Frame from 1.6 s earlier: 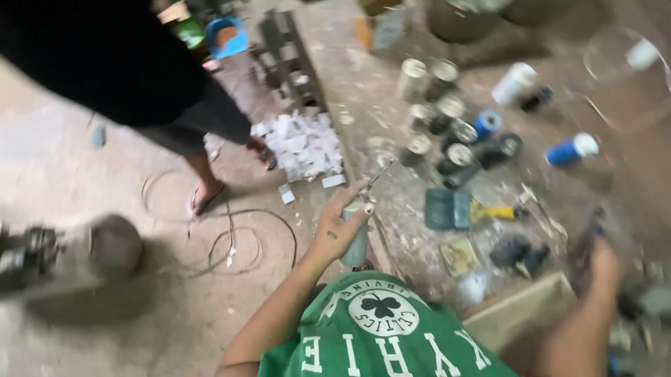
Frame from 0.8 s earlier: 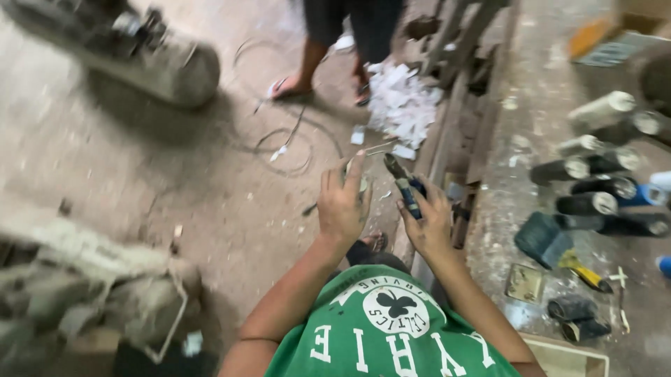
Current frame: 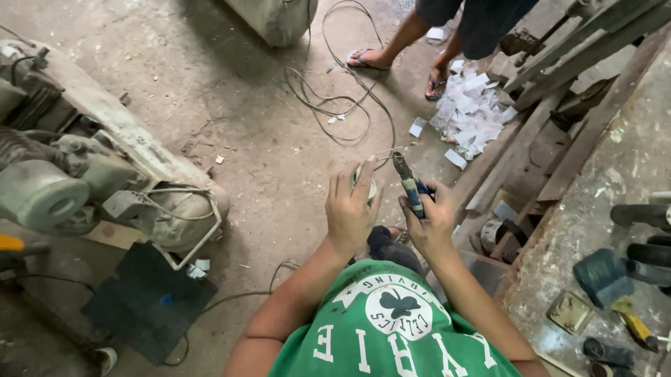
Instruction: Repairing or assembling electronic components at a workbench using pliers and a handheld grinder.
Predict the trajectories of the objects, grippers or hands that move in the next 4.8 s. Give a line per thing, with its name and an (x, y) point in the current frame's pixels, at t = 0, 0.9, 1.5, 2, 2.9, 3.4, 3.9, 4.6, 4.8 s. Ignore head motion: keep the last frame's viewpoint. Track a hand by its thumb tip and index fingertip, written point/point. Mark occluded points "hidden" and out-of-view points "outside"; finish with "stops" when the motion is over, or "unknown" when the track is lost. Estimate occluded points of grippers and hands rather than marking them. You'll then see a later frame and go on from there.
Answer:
grey cylindrical capacitor with wire leads: (366, 186) (343, 192) (344, 197) (358, 201) (441, 219) (495, 240) (571, 241) outside outside
blue-handled pliers: (410, 183) (392, 179) (396, 182) (415, 177) (558, 245) (576, 243) stops
left hand: (380, 182)/(373, 158) (360, 181)/(346, 158) (361, 183)/(348, 159) (372, 189)/(356, 164) (446, 185)/(438, 193) (497, 201)/(488, 211) (582, 220)/(575, 223) outside/(661, 239) outside
right hand: (400, 198)/(412, 204) (381, 198)/(384, 187) (385, 202)/(386, 189) (401, 200)/(406, 214) (540, 254)/(573, 251) (448, 243)/(467, 229) (509, 235)/(520, 226) (593, 255)/(668, 266) outside

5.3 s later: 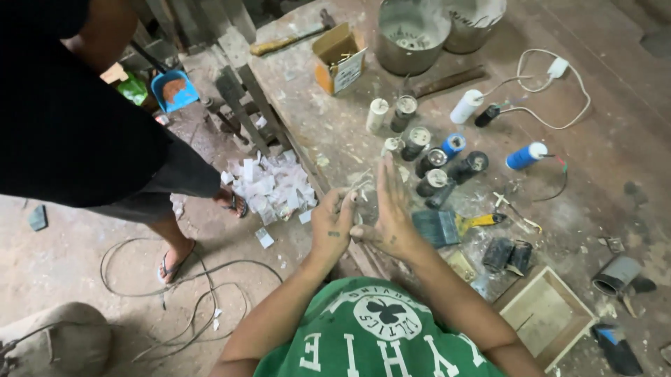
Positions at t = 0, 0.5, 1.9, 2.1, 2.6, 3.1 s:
grey cylindrical capacitor with wire leads: (354, 216) (329, 154) (354, 81) stops
tall black capacitor with a pale top: (416, 142) (416, 142) (420, 140) (402, 138) (377, 148) (364, 152)
left hand: (353, 192)/(355, 195) (324, 149)/(325, 157) (357, 157)/(353, 142) (400, 160)/(394, 120) (389, 165)/(376, 140) (373, 172)/(364, 139)
right hand: (347, 238)/(380, 161) (380, 248)/(389, 222) (407, 146)/(430, 132) (388, 145)/(414, 134) (363, 181)/(389, 118) (406, 192)/(424, 161)

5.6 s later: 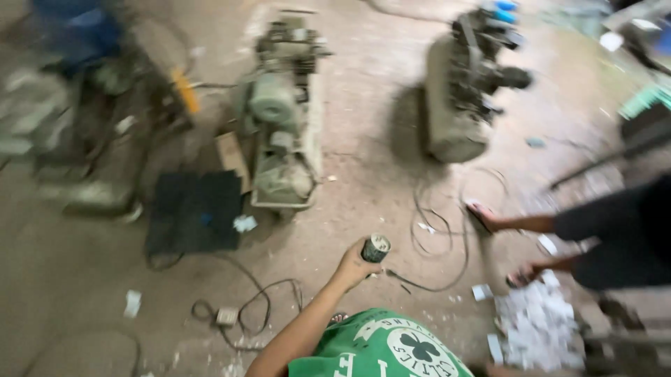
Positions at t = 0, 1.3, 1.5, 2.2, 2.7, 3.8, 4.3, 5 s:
tall black capacitor with a pale top: (375, 249) (430, 272) (423, 283) outside outside outside stops
left hand: (384, 272)/(379, 243) (431, 287)/(444, 249) (429, 300)/(442, 263) (389, 323)/(396, 305) (415, 287)/(408, 274) (489, 292)/(484, 281) unknown
right hand: outside/(479, 358) (413, 315)/(463, 259) (425, 319)/(476, 277) outside outside outside outside outside

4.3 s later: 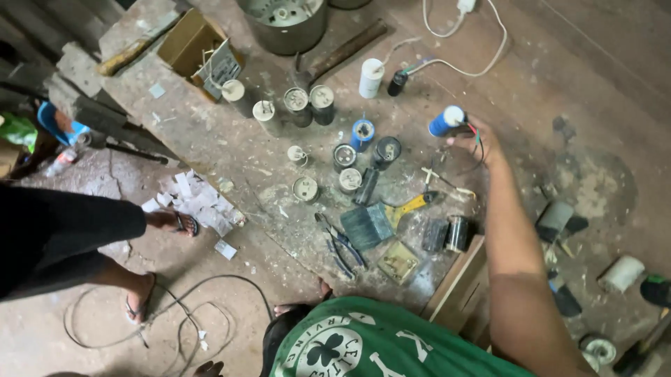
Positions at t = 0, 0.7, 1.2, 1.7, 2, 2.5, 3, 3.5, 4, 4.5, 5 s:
short dusty black capacitor: (434, 235) (434, 235) (434, 235) (434, 235) (434, 235) (434, 235) (434, 235) (440, 248) (450, 272) outside outside
yellow-handled paintbrush: (387, 218) (387, 218) (387, 218) (387, 218) (387, 218) (387, 218) (387, 218) (387, 218) (387, 218) (368, 205) (382, 180)
right hand: (444, 140)/(455, 112) (434, 123)/(441, 107) (500, 183)/(491, 189) (421, 291)/(422, 290) (424, 340)/(426, 330) outside/(504, 372) outside/(568, 376) (529, 321)/(527, 312) (490, 308)/(487, 300) (346, 213)/(365, 186) (371, 168)/(398, 154)

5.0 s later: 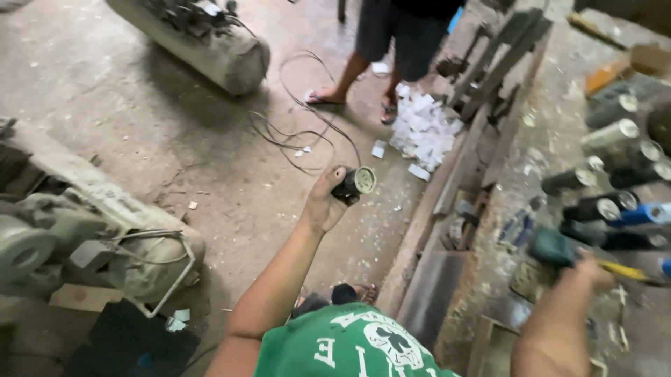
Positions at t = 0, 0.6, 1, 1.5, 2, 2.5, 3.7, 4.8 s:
short dusty black capacitor: (354, 183) (281, 197) (264, 209) (272, 227) (281, 227) (295, 225) (380, 213) (488, 207)
yellow-handled paintbrush: (587, 260) (337, 204) (292, 214) (296, 243) (317, 237) (322, 248) (419, 260) (583, 286)
left hand: (343, 170)/(346, 169) (276, 177)/(277, 183) (255, 194)/(254, 195) (269, 209)/(269, 213) (281, 208)/(279, 211) (295, 204)/(292, 212) (379, 205)/(383, 205) (487, 185)/(479, 187)
right hand: (595, 246)/(613, 271) (325, 214)/(339, 193) (302, 213)/(308, 202) (281, 244)/(295, 233) (314, 243)/(316, 229) (320, 246)/(324, 224) (406, 260)/(421, 241) (540, 263)/(572, 264)

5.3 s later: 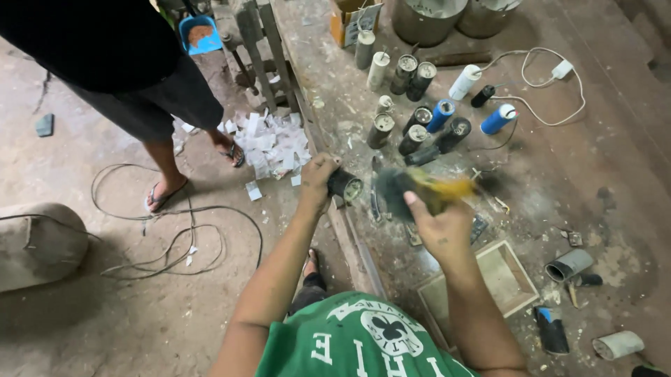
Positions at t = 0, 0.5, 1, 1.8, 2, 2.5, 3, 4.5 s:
short dusty black capacitor: (344, 185) (334, 179) (336, 133) (347, 116) (342, 121) (317, 114) (293, 114) (328, 109)
yellow-handled paintbrush: (421, 190) (392, 183) (380, 154) (393, 148) (409, 163) (394, 163) (383, 166) (468, 163)
left hand: (338, 157)/(335, 167) (335, 159)/(333, 167) (341, 110)/(337, 119) (352, 86)/(344, 100) (339, 88)/(334, 102) (318, 75)/(320, 91) (286, 85)/(290, 92) (337, 108)/(336, 97)
right hand: (405, 199)/(425, 189) (366, 190)/(383, 176) (368, 165)/(383, 157) (390, 157)/(412, 146) (371, 165)/(389, 153) (365, 173)/(378, 160) (372, 176)/(391, 183) (484, 298)/(493, 291)

